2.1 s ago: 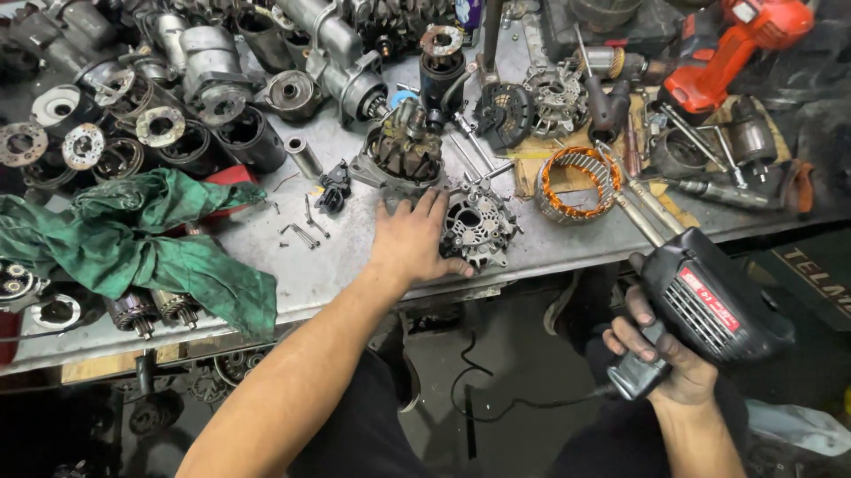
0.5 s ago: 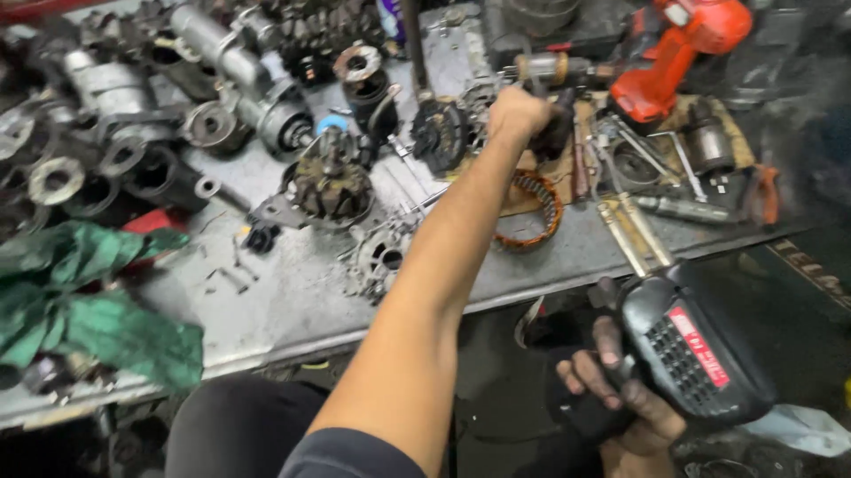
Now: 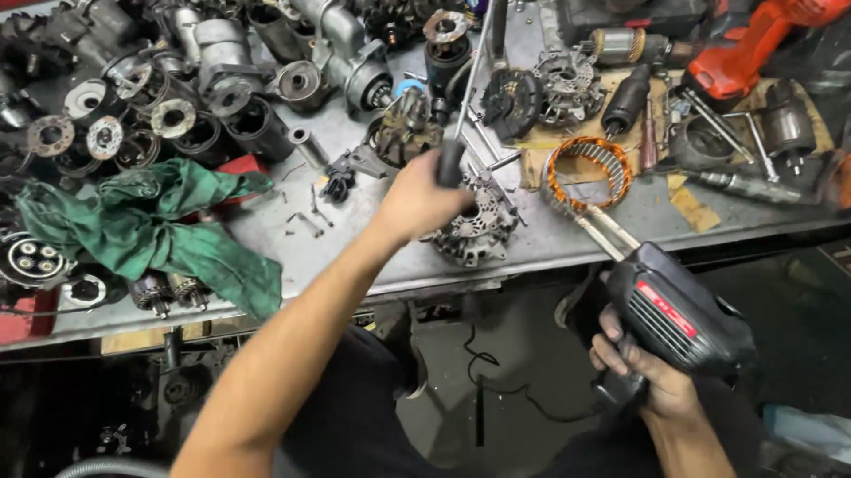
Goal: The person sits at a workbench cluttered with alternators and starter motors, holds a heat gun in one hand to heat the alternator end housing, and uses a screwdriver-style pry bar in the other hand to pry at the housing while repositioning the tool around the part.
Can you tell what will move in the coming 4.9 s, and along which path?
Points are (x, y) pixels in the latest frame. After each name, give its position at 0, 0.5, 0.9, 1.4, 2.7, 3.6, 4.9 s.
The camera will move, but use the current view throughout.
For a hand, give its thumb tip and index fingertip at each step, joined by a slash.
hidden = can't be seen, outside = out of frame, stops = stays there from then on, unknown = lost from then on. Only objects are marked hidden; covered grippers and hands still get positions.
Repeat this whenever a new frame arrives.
black soldering gun with red label: (669, 313) (625, 304) (634, 301) (648, 312) (634, 331) (624, 334) (613, 340)
long black-handled screwdriver: (464, 109) (448, 165) (460, 174) (477, 165) (469, 179) (437, 162) (446, 187)
left hand: (462, 197)/(451, 186) (441, 253)/(421, 212) (423, 250)/(425, 205) (421, 214)/(432, 192) (465, 284)/(436, 208) (435, 214)/(412, 206) (435, 212)/(421, 203)
right hand: (629, 356)/(617, 296) (597, 351)/(591, 293) (606, 347)/(598, 292) (619, 357)/(600, 294) (606, 379)/(599, 320) (594, 382)/(588, 316) (575, 373)/(574, 363)

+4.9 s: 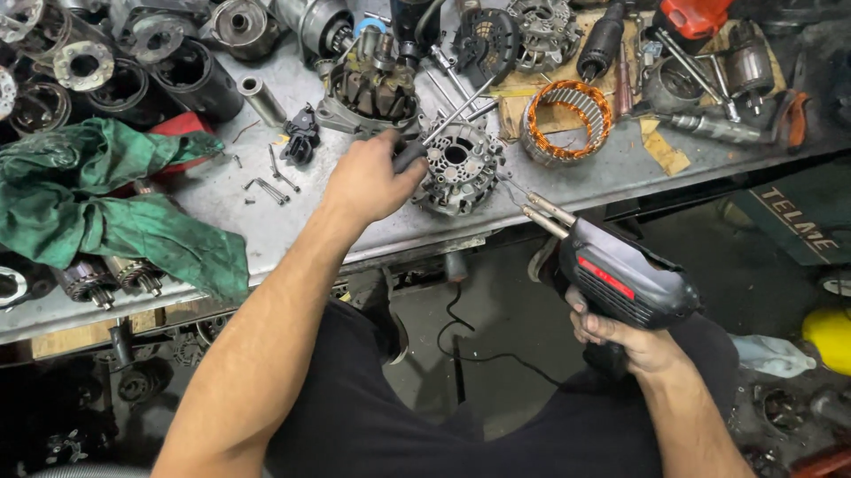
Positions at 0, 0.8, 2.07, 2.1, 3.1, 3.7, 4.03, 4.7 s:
black soldering gun with red label: (620, 279) (627, 265) (636, 254) (636, 254) (645, 248) (629, 259) (632, 257) (633, 252)
long black-handled screwdriver: (437, 131) (449, 228) (426, 124) (424, 121) (456, 159) (458, 215) (464, 219) (469, 214)
silver alternator end housing: (459, 166) (450, 162) (477, 145) (477, 145) (468, 141) stops
left hand: (420, 165)/(402, 157) (430, 281)/(415, 255) (452, 184)/(431, 168) (451, 182)/(431, 163) (440, 202)/(415, 188) (441, 258)/(428, 259) (462, 263)/(439, 253) (463, 252)/(452, 250)
right hand: (584, 316)/(579, 306) (603, 317)/(586, 269) (605, 301)/(594, 272) (606, 300)/(595, 272) (623, 299)/(594, 245) (601, 309)/(591, 260) (605, 307)/(591, 262) (605, 304)/(593, 252)

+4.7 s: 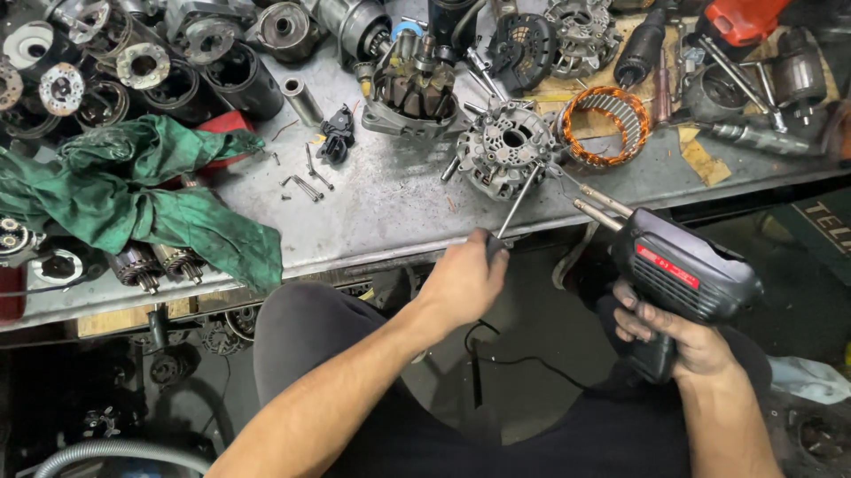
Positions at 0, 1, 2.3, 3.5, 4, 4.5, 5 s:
left hand: (498, 259)/(486, 257) (485, 270)/(474, 230) (488, 255)/(467, 253) (483, 251)/(460, 255) (486, 249)/(467, 260) (490, 250)/(474, 264) (493, 237)/(494, 255)

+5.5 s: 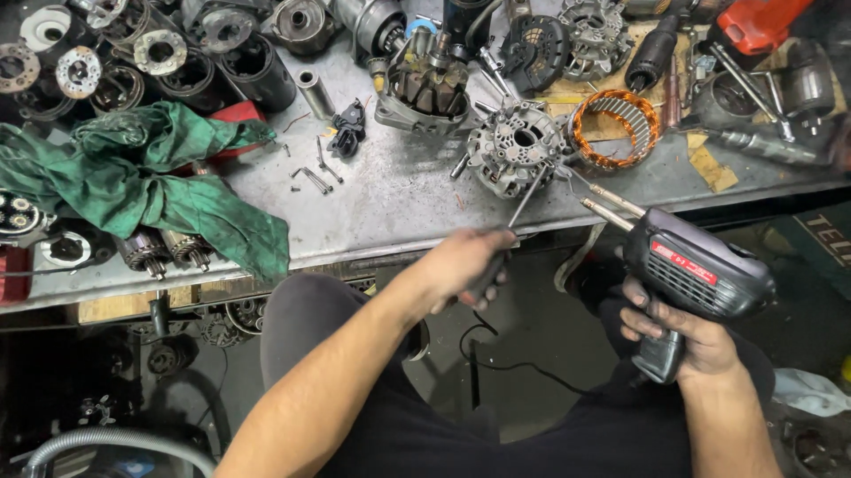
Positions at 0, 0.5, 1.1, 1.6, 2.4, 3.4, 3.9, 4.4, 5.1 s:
black soldering gun with red label: (687, 267) (689, 270) (695, 268) (692, 266) (693, 265) (687, 265) (692, 267) (695, 267) (725, 274)
long black-handled screwdriver: (516, 215) (513, 226) (512, 230) (506, 231) (503, 225) (506, 228) (500, 226) (499, 226) (494, 214)
left hand: (505, 239)/(515, 248) (507, 263)/(486, 265) (503, 262)/(499, 269) (498, 266)/(485, 264) (491, 260)/(472, 252) (494, 264)/(475, 254) (486, 263)/(468, 251) (484, 262)/(467, 249) (471, 248)/(451, 233)
right hand: (660, 317)/(632, 259) (662, 321)/(626, 257) (665, 315)/(632, 255) (668, 315)/(633, 257) (668, 316)/(634, 259) (664, 317)/(645, 259) (669, 318)/(643, 258) (675, 317)/(645, 258) (697, 330)/(667, 266)

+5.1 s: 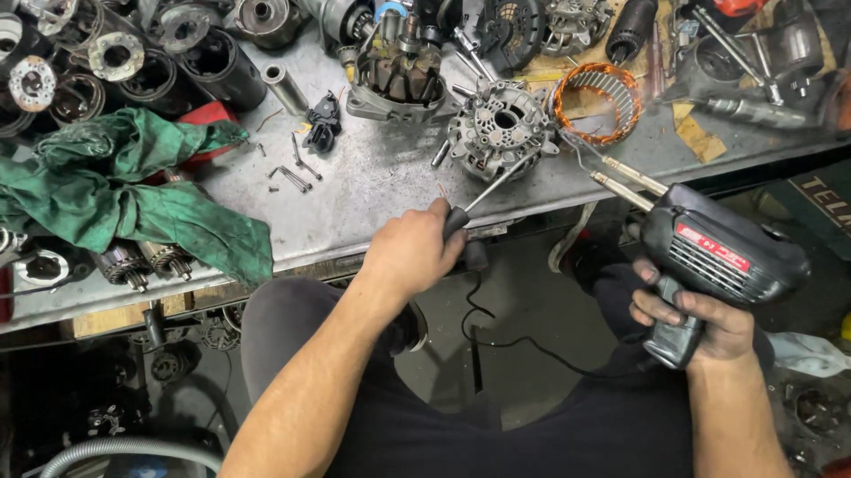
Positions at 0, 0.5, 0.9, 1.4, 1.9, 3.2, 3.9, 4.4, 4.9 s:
black soldering gun with red label: (714, 248) (711, 248) (710, 248) (702, 245) (691, 241) (678, 244) stops
left hand: (455, 237)/(434, 223) (448, 231)/(439, 208) (451, 233)/(440, 213) (461, 242)/(450, 234) (457, 244)/(448, 238) (459, 241)/(439, 237) (464, 243)/(447, 240) (470, 244)/(452, 241) (471, 239)/(452, 234)
right hand: (687, 308)/(655, 243) (688, 307)/(656, 240) (685, 306)/(654, 240) (679, 304)/(642, 239) (663, 292)/(636, 239) (655, 294)/(624, 238) (655, 294)/(618, 234) stops

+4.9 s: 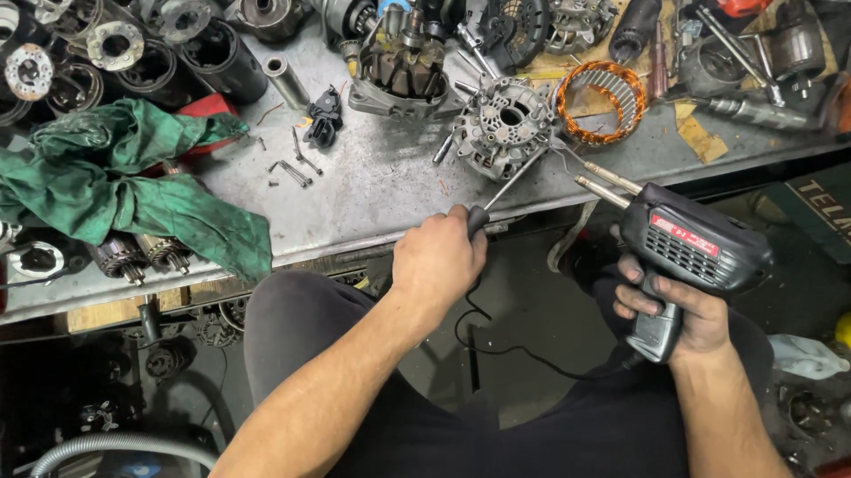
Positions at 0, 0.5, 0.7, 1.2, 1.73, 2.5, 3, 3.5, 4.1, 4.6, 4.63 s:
black soldering gun with red label: (686, 240) (693, 239) (714, 241) (683, 240) (682, 237) (688, 237) (720, 232) (712, 236) (715, 236) (708, 240) (703, 241)
long black-handled screwdriver: (493, 200) (496, 196) (488, 181) (487, 205) (486, 200) (501, 201) (499, 213) (496, 201) (505, 191) (481, 175) (480, 175)
left hand: (474, 235)/(456, 230) (479, 228)/(456, 226) (471, 221)/(450, 219) (466, 243)/(445, 240) (465, 239)/(445, 239) (490, 239)/(472, 238) (480, 246)/(473, 240) (477, 238)/(459, 233) (485, 230)/(465, 220) (461, 219)/(440, 212) (459, 219)/(439, 211)
right hand: (661, 291)/(622, 230) (669, 293)/(636, 232) (685, 293)/(640, 230) (659, 291)/(633, 232) (659, 290)/(624, 233) (667, 290)/(624, 229) (694, 285)/(651, 227) (685, 289)/(641, 224) (689, 291)/(644, 225) (677, 289)/(638, 225) (674, 290)/(637, 227)

